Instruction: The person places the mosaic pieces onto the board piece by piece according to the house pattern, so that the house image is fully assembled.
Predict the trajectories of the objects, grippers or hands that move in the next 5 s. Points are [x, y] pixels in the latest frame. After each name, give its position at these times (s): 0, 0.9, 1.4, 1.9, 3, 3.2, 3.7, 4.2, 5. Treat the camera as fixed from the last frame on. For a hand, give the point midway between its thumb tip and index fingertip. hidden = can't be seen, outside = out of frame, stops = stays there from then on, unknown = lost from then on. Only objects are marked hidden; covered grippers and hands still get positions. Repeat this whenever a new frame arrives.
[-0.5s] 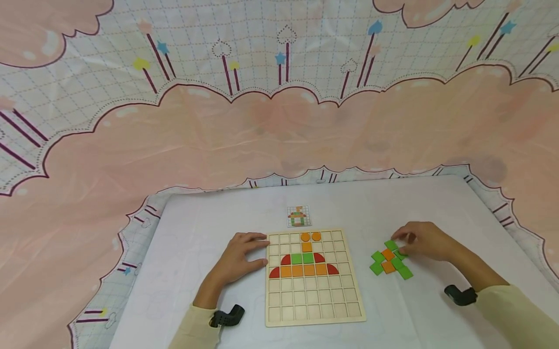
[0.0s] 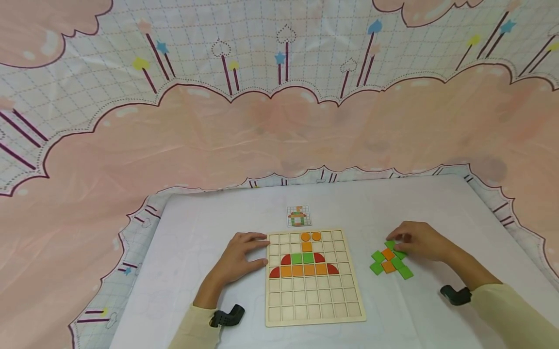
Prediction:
green square tile: [390, 244] [371, 240] [339, 253] [309, 269] [286, 284] stops
right hand: [381, 244] [362, 239] [330, 251] [301, 267] [278, 284] [279, 284] [290, 280] [315, 261] [360, 267]

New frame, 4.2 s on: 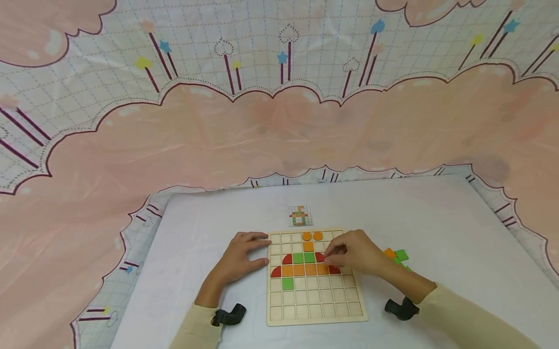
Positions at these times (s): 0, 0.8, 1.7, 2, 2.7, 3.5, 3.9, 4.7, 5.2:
green square tile: [377, 269] [377, 269] [373, 266] [356, 266] [326, 276] [325, 282] stops
right hand: [316, 261] [362, 266] [364, 265] [348, 264] [318, 272] [315, 278] [316, 279] [341, 268] [364, 258]

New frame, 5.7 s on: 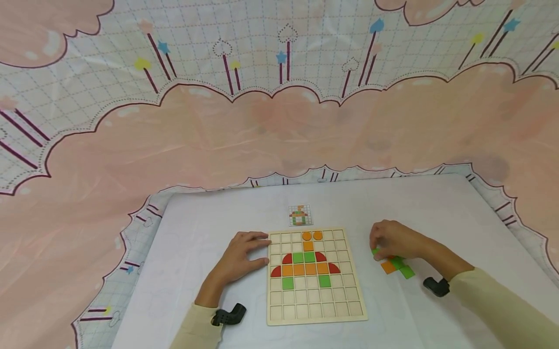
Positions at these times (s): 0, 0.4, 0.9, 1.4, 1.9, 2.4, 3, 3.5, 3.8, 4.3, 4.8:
green square tile: [376, 253] [357, 254] [331, 254] [303, 283] [290, 297] stops
right hand: [364, 256] [357, 250] [325, 254] [295, 277] [282, 291] [280, 291] [282, 290] [320, 269] [348, 260] [382, 258] [390, 256]

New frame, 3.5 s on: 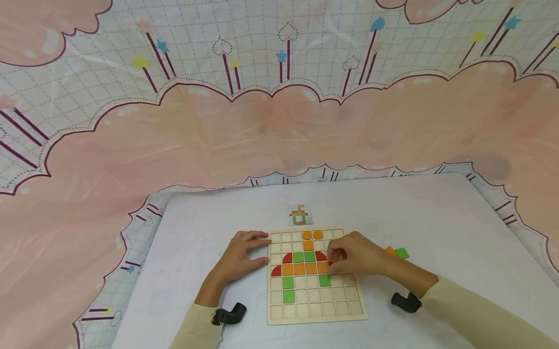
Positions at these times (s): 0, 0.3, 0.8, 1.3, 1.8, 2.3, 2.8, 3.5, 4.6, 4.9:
green square tile: [402, 253] [402, 253] [402, 253] [402, 252] [402, 249] [372, 251] [339, 277] [326, 293] stops
right hand: [321, 268] [348, 259] [382, 257] [391, 255] [392, 251] [361, 250] [330, 274] [318, 290] [332, 283] [356, 265]

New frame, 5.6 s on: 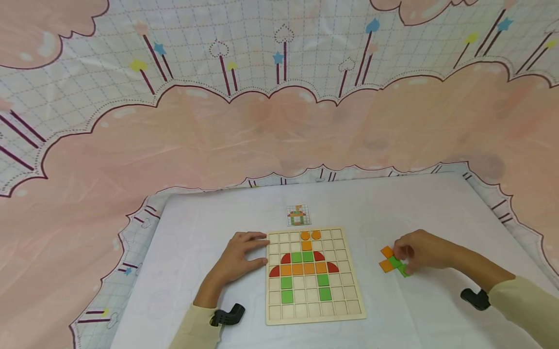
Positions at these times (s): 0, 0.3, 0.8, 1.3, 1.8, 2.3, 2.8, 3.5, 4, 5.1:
green square tile: [404, 269] [398, 257] [395, 249] [366, 256] [335, 284] [326, 295] [327, 299] [327, 305] stops
green square tile: [395, 262] [388, 252] stops
orange square tile: [387, 252] [380, 243] [375, 240] stops
right hand: [390, 267] [388, 259] [386, 248] [357, 254] [327, 280] [318, 292] [318, 296] [318, 302] [318, 307] [330, 287]

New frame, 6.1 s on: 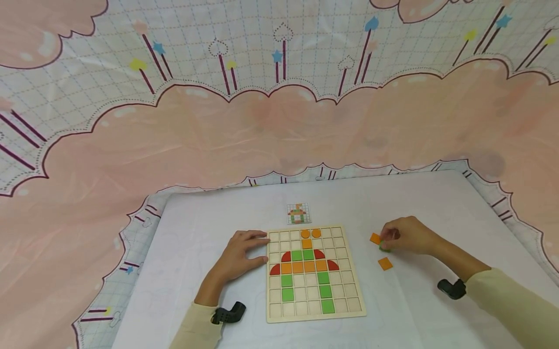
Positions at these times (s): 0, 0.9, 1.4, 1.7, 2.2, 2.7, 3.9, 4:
green square tile: [385, 247] [376, 247] [349, 252] [336, 256] [310, 273] [291, 297] [288, 309] [288, 309]
right hand: [371, 245] [367, 248] [343, 252] [328, 255] [300, 270] [282, 294] [280, 304] [281, 303]

